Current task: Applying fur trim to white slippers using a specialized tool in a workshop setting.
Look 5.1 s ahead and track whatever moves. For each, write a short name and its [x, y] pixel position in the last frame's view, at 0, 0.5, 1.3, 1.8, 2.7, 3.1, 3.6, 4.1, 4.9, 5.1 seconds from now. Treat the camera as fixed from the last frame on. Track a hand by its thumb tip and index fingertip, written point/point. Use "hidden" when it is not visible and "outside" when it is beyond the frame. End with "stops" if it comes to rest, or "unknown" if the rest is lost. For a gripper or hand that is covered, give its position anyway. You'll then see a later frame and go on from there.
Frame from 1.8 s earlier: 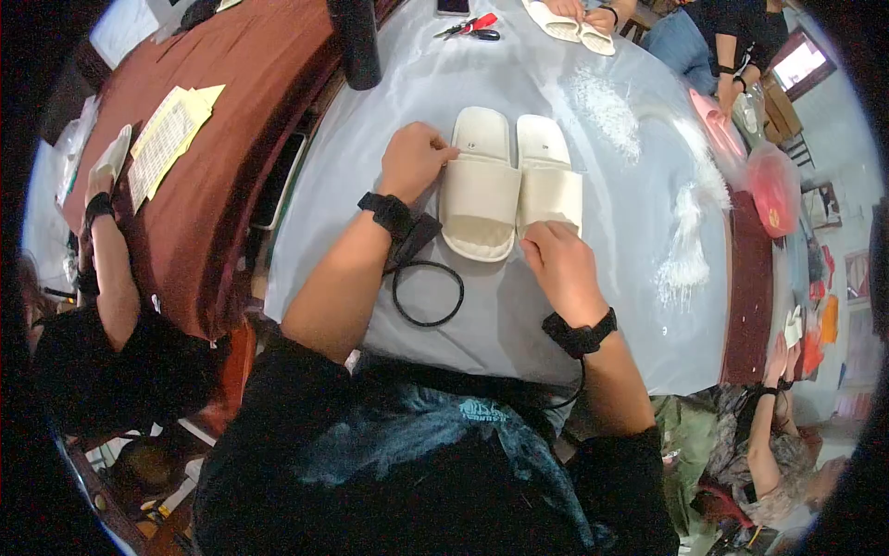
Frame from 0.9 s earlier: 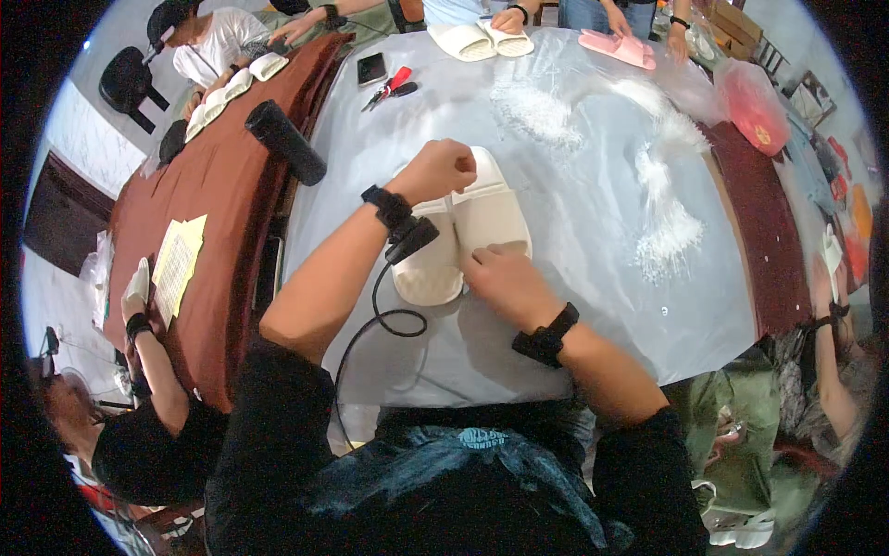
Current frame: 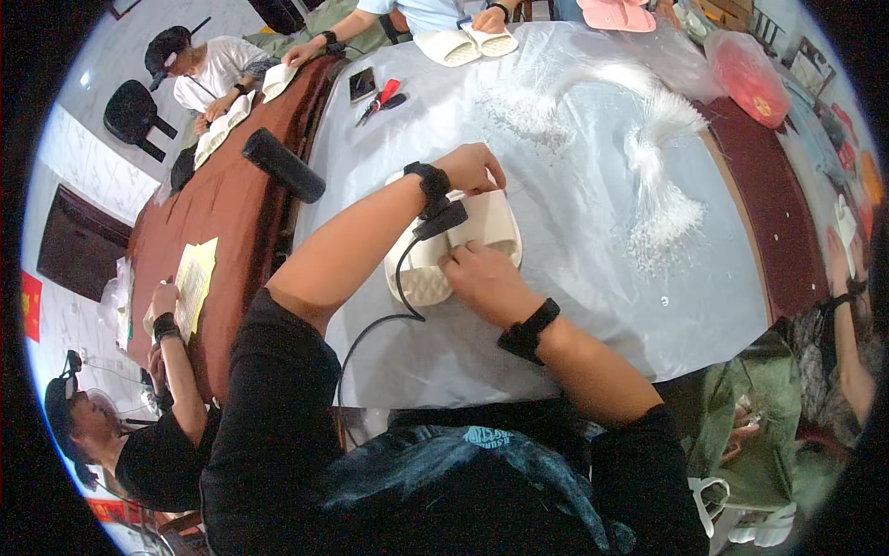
thin white plastic tag fastener: hidden hidden hidden hidden [469, 180] [442, 177] [437, 188] [432, 191] [457, 189] [460, 189]
left hand: [494, 193]/[499, 187] [496, 194]/[500, 189] [499, 192]/[503, 183] [499, 181]/[502, 178] [466, 182]/[469, 175] [434, 180]/[436, 176] [437, 188]/[435, 183] [418, 182]/[417, 178] [445, 194]/[448, 192] [451, 197]/[454, 192]
right hand: [454, 276]/[452, 268] [461, 272]/[456, 266] [467, 268]/[463, 261] [468, 267]/[463, 260] [476, 168]/[475, 174] [466, 168]/[456, 165] [446, 198]/[448, 199] [449, 201]/[451, 194] [466, 194]/[471, 189] [464, 196]/[468, 190]

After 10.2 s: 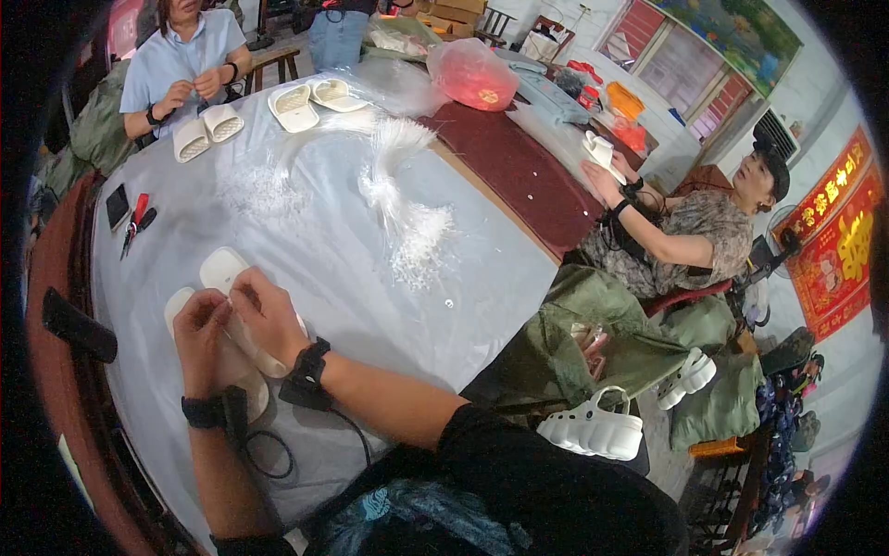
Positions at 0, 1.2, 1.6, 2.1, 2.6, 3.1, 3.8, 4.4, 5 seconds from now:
thin white plastic tag fastener: [229, 299] [250, 292] [248, 299] [226, 295] stops
left hand: [225, 307]/[224, 304] [245, 297]/[243, 293] [244, 303]/[241, 300] [224, 309]/[224, 305] stops
right hand: [235, 296]/[239, 290] [253, 285]/[256, 287] [252, 291]/[255, 291] [237, 294]/[241, 292] stops

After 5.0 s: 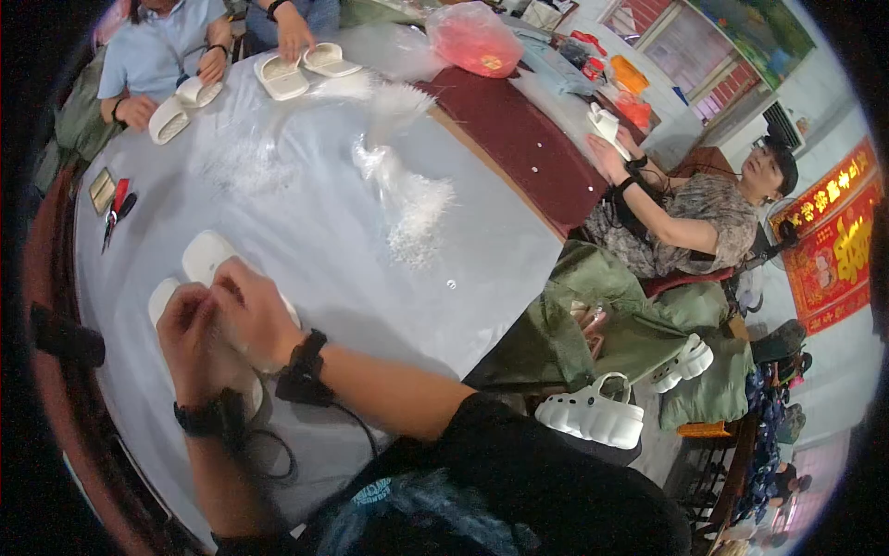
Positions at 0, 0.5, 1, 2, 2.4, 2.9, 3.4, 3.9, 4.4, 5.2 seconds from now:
thin white plastic tag fastener: [211, 289] [213, 291] [215, 289] [223, 287] [229, 285] [235, 287] [235, 287] [236, 285] [228, 287] [222, 287]
left hand: [211, 302]/[211, 298] [212, 299]/[212, 297] [213, 299]/[211, 299] [221, 298]/[218, 294] [227, 295]/[224, 290] [229, 290]/[226, 289] [231, 290]/[227, 288] [232, 291]/[227, 287] [227, 296]/[224, 292] [221, 297]/[218, 293]
right hand: [221, 289]/[227, 285] [221, 288]/[228, 283] [222, 290]/[227, 285] [228, 290]/[231, 285] [232, 285]/[236, 281] [236, 282]/[240, 280] [238, 275]/[242, 276] [239, 277]/[242, 276] [231, 286]/[235, 282] [226, 289]/[231, 285]

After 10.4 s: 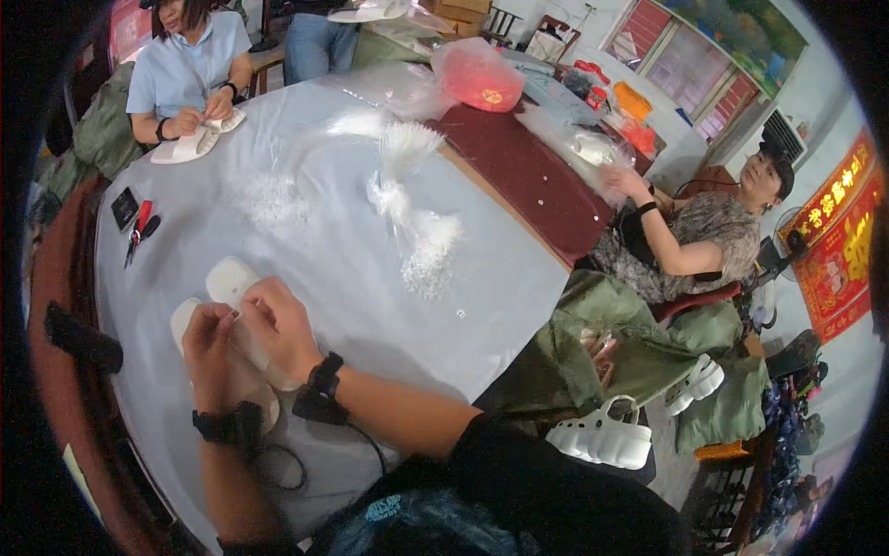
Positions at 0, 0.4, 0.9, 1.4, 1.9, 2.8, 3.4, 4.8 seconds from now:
thin white plastic tag fastener: [236, 314] [234, 313] [239, 315] [241, 313] [238, 315] [234, 315] [238, 319] [264, 290]
left hand: [228, 320]/[226, 317] [227, 316]/[225, 317] [226, 313]/[225, 318] [234, 315]/[233, 317] [229, 319]/[228, 318] [226, 316]/[225, 317] [230, 316]/[227, 320] [112, 132]/[96, 92]
right hand: [246, 307]/[249, 301] [247, 306]/[249, 302] [244, 307]/[248, 304] [249, 307]/[251, 304] [246, 307]/[251, 306] [243, 309]/[248, 307] [244, 308]/[248, 306] [262, 292]/[265, 296]

